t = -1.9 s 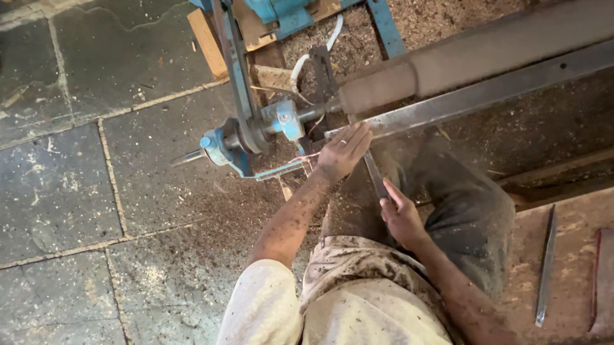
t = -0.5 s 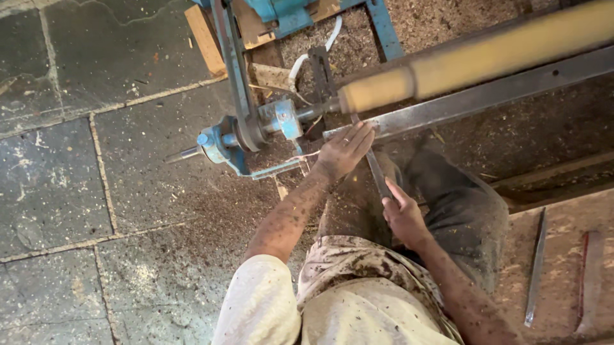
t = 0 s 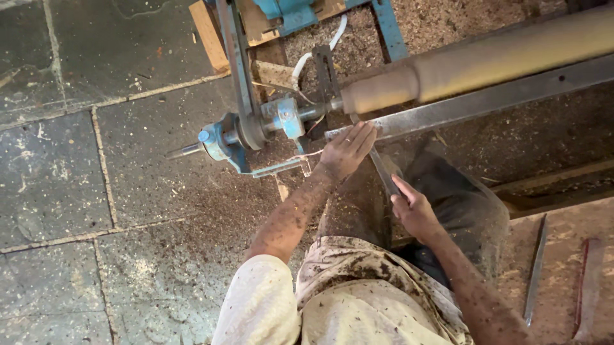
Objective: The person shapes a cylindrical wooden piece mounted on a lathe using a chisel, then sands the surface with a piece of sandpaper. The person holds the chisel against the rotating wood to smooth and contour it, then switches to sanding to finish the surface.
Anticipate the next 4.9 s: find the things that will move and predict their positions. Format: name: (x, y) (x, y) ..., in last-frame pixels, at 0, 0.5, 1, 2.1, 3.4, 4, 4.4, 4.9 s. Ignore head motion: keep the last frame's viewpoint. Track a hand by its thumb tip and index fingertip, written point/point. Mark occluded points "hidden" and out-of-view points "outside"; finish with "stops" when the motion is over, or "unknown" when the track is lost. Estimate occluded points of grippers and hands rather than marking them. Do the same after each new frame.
long flat steel chisel: (380, 167) (383, 160) (383, 158) (373, 177) (386, 167) (388, 164) (393, 162) (337, 198)
left hand: (366, 146)/(374, 129) (365, 144)/(373, 126) (363, 144)/(371, 127) (369, 153)/(375, 139) (369, 149)/(375, 132) (366, 151)/(373, 133) (364, 161)/(363, 137) (383, 214)/(383, 182)
right hand: (393, 199)/(392, 177) (401, 193)/(397, 172) (400, 193)/(397, 170) (378, 214)/(383, 193) (403, 199)/(400, 177) (408, 190)/(402, 169) (414, 189)/(413, 168) (401, 219)/(391, 200)

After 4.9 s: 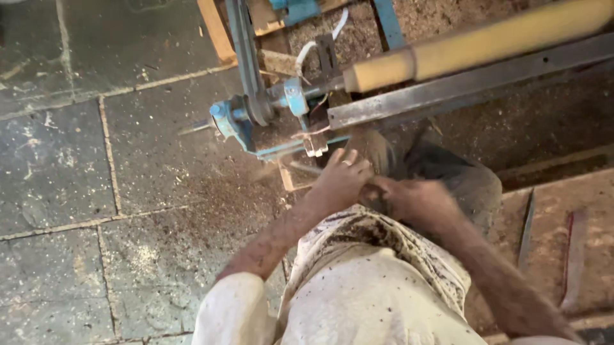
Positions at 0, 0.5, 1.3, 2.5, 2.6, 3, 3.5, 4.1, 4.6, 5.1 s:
long flat steel chisel: (331, 177) (381, 168) (372, 158) (369, 158) (370, 158) (371, 157) (369, 158) (374, 157) stops
left hand: (375, 193)/(375, 162) (368, 165)/(370, 150) (364, 138)/(372, 126) (361, 137)/(370, 125) (361, 137)/(370, 124) (359, 136)/(370, 120) stops
right hand: (392, 199)/(383, 181) (384, 199)/(378, 206) (376, 195)/(378, 178) (372, 192)/(376, 174) (374, 191)/(378, 173) (378, 189)/(380, 170) (375, 189)/(377, 172) (378, 189)/(381, 172) (387, 187)/(387, 170) (378, 189)/(381, 172)

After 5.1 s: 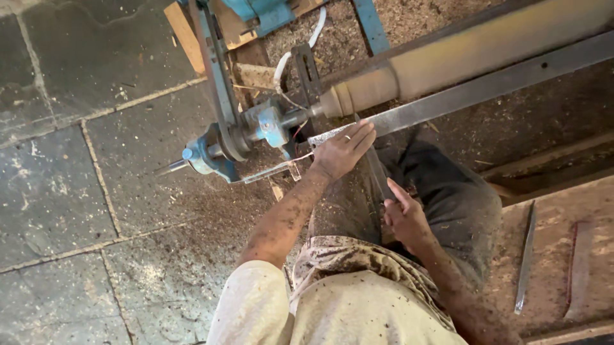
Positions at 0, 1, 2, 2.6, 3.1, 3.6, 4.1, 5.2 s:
long flat steel chisel: (377, 170) (377, 166) (376, 167) (375, 171) (386, 159) (383, 165) (364, 175) (385, 162)
right hand: (385, 203)/(387, 182) (387, 201)/(387, 180) (386, 200)/(385, 180) (380, 200)/(380, 180) (404, 189)/(398, 167) (395, 193)/(392, 173) (363, 202)/(367, 183) (399, 192)/(395, 171)

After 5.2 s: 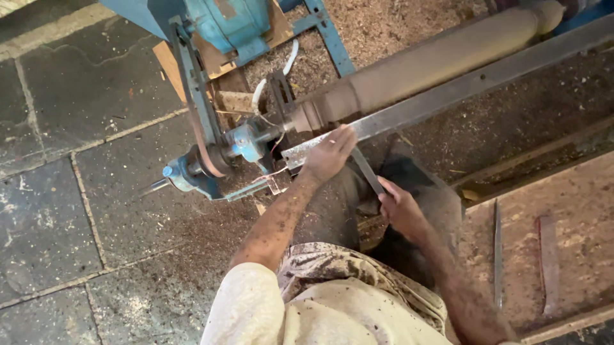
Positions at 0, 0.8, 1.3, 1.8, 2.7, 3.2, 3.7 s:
long flat steel chisel: (366, 170) (375, 166) (375, 167) (376, 160) (373, 165) (363, 169) (372, 169)
left hand: (347, 152)/(356, 135) (365, 144)/(369, 127) (363, 144)/(368, 128) (355, 143)/(364, 125) (365, 142)/(365, 126) stops
right hand: (380, 197)/(376, 178) (381, 195)/(381, 176) (383, 198)/(380, 176) (390, 189)/(385, 170) (382, 192)/(378, 174) (366, 197)/(367, 179) (378, 196)/(375, 176)

